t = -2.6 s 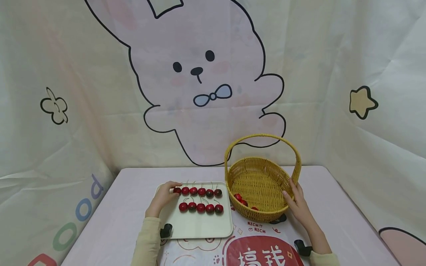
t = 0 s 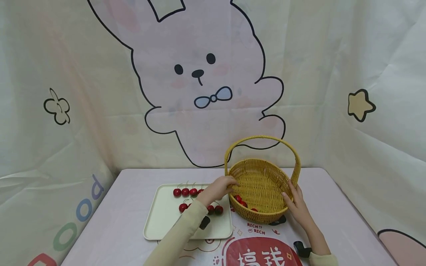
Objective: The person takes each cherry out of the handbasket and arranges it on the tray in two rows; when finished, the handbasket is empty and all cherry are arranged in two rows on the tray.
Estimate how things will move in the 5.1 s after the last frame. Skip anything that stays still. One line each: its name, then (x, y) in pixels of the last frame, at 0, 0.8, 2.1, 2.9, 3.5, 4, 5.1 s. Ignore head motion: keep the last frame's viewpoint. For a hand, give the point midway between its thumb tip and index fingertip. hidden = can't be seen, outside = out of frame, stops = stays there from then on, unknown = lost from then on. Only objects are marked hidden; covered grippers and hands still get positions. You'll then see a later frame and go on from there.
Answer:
red cherry: (238, 199) (238, 199) (240, 198) (241, 196) (244, 192) (246, 189) (239, 195)
left hand: (240, 189) (244, 193) (245, 199) (247, 199) (249, 194) (251, 189) (244, 197)

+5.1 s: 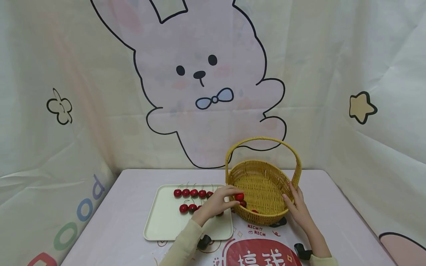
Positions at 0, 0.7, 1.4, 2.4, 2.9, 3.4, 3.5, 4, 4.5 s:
red cherry: (240, 197) (217, 198) (194, 196) (174, 205) stops
left hand: (245, 198) (220, 201) (196, 198) (177, 207) stops

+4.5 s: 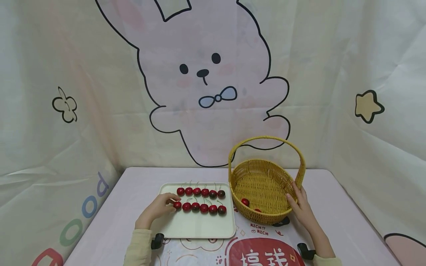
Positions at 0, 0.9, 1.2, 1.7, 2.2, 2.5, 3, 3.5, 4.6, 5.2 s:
left hand: (180, 206) (191, 201) (208, 203) (225, 202) (243, 194) (251, 194) (253, 195) (250, 200) (250, 204) (253, 202)

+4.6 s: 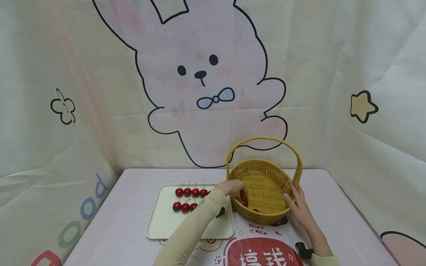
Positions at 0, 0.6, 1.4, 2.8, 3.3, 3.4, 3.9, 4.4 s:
dark red cherry: (244, 203) (246, 200) (248, 191) (234, 193) (218, 191) (215, 190) (199, 189) (186, 189)
left hand: (248, 204) (252, 201) (253, 194) (240, 195) (222, 194) (220, 193) (205, 192) (190, 190)

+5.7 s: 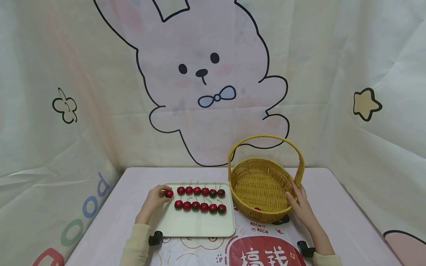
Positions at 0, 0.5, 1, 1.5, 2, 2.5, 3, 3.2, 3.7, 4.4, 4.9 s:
left hand: (172, 195) (173, 193) (175, 193) (176, 192) (182, 185) (203, 187) (230, 197) (241, 199) (256, 200) (261, 208) (257, 208)

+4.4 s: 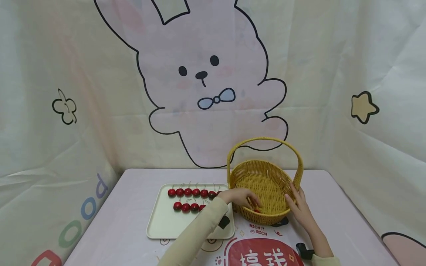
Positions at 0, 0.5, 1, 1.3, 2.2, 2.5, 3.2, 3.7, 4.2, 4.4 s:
red cherry: (257, 211) (256, 211) (257, 211) (258, 211) (263, 212) (264, 213) (265, 212) stops
left hand: (260, 210) (256, 210) (259, 211) (260, 212) (260, 213) (263, 213) (269, 215) (269, 216) (269, 215) (271, 212)

